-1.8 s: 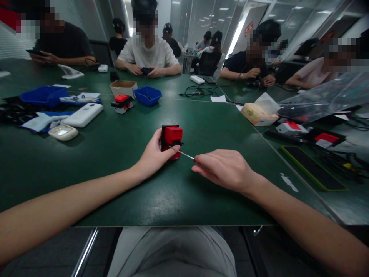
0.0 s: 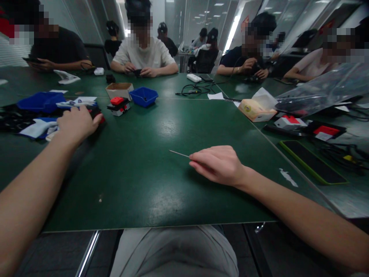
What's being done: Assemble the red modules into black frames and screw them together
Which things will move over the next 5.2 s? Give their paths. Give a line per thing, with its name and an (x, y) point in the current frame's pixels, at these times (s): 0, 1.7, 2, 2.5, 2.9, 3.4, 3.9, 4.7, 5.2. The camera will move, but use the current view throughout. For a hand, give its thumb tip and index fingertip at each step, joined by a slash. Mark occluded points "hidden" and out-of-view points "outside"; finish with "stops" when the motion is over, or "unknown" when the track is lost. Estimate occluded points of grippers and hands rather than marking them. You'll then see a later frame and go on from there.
small screwdriver: (192, 158) (200, 132) (197, 140) (195, 141) (196, 139) (196, 136) (200, 134) (204, 131) (202, 134)
black plastic frame: (118, 105) (188, 136) (194, 146) (196, 156) stops
red and white module: (118, 106) (118, 106) (118, 106) (121, 106) (131, 104) (170, 142) (180, 146) stops
left hand: (111, 116)/(87, 108) (186, 131)/(192, 128) (163, 109)/(161, 100) (130, 107)/(114, 103) (135, 100)/(126, 97) (175, 145)/(175, 136) (186, 146)/(183, 138) (150, 133)/(153, 127) (165, 154)/(173, 146)
right hand: (191, 165)/(189, 162) (191, 141)/(190, 133) (192, 143)/(192, 146) (192, 144)/(192, 147) (192, 141)/(194, 144) (192, 139)/(194, 143) (194, 135)/(197, 142) (196, 130)/(198, 139) (199, 135)/(195, 132)

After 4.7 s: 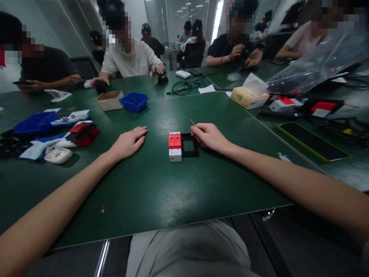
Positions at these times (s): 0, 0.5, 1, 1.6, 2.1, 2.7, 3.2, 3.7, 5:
small screwdriver: (197, 128) (196, 130) (193, 136) (192, 139) stops
red and white module: (175, 146) (175, 146) (175, 146) (175, 151) (175, 152) stops
left hand: (145, 137)/(148, 131) (161, 156)/(168, 148) (178, 165)/(174, 132) (175, 169)/(172, 135) (176, 170)/(173, 136) (175, 172)/(177, 139) (173, 172)/(180, 148) (177, 172)/(181, 146) (179, 170)/(178, 139)
right hand: (188, 127)/(193, 136) (193, 132)/(189, 129) (189, 138)/(187, 139) (191, 141)/(188, 143) (189, 141)/(188, 143) (189, 141)/(187, 143) (189, 141)/(187, 143) (189, 141)/(187, 143) (188, 143)/(191, 144)

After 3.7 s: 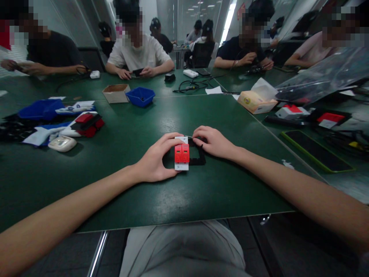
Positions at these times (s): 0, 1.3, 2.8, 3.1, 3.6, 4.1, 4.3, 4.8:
black plastic frame: (196, 153) (196, 153) (196, 155) (196, 146) (197, 122) (194, 130) (197, 135) (195, 135)
left hand: (181, 170)/(188, 144) (182, 168)/(185, 137) (184, 169)/(190, 144) (184, 167)/(189, 140) (187, 170)/(188, 140) (187, 169)/(186, 141) (187, 170)/(186, 141) (183, 169)/(181, 138)
right hand: (193, 140)/(191, 142) (192, 142)/(195, 144) (194, 143)/(196, 144) (196, 133)/(197, 134) (207, 131)/(205, 122) (199, 138)/(195, 127) (199, 133)/(198, 131) (200, 129)/(194, 129)

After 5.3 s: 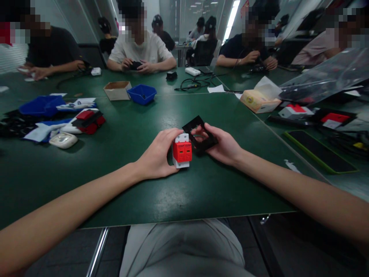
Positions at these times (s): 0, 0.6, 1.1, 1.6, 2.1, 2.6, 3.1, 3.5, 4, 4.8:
right hand: (203, 123)/(198, 130) (202, 127)/(202, 135) (201, 127)/(200, 131) (193, 140)/(200, 119) (196, 146)/(191, 126) (195, 146)/(202, 142) (193, 142)/(193, 139) (197, 133)/(197, 131) (193, 143)/(193, 127) (194, 139)/(193, 132)

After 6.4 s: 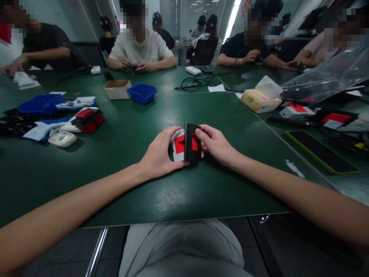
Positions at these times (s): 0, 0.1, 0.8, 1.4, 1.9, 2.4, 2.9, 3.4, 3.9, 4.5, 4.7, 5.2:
black plastic frame: (193, 143) (191, 145) (189, 146) (189, 149) (188, 149) (186, 150) (187, 150) (188, 153) stops
red and white module: (183, 145) (184, 145) (185, 147) (187, 149) (186, 149) (185, 148) (186, 148) (190, 149) stops
left hand: (188, 164)/(183, 129) (188, 164)/(183, 130) (189, 168)/(187, 129) (189, 170)/(191, 136) (189, 169)/(189, 137) (189, 168)/(187, 138) stops
right hand: (193, 130)/(192, 134) (190, 133)/(189, 133) (190, 134)/(189, 133) (190, 134)/(190, 134) (192, 139)/(190, 133) (189, 158)/(188, 140) (189, 156)/(188, 142) (191, 157)/(187, 143) (189, 156)/(185, 143) (188, 155)/(185, 144) (188, 157)/(185, 145) (187, 159)/(183, 136)

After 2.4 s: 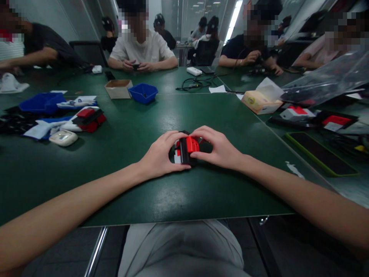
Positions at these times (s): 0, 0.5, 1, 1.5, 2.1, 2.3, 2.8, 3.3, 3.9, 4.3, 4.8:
black plastic frame: (187, 150) (188, 150) (189, 153) (189, 155) (188, 154) (189, 154) (189, 154) (189, 154) (186, 145) (182, 141) (175, 139)
red and white module: (186, 148) (187, 148) (191, 149) (189, 151) (189, 150) (189, 150) (189, 151) (189, 150) (185, 145) (187, 141) (180, 142)
left hand: (190, 169)/(188, 138) (190, 170)/(189, 138) (191, 170)/(190, 139) (186, 168)/(187, 142) (187, 170)/(187, 142) (187, 170)/(187, 143) (186, 170)/(188, 140) (185, 170)/(187, 143) (181, 157)/(181, 136) (177, 151)/(180, 131) (182, 160)/(180, 127)
right hand: (190, 158)/(189, 141) (190, 156)/(189, 142) (192, 157)/(188, 143) (190, 156)/(186, 143) (189, 155)/(186, 144) (189, 157)/(186, 145) (188, 159)/(184, 136) (191, 177)/(185, 131) (191, 164)/(192, 123) (190, 160)/(197, 122) (182, 160)/(177, 137)

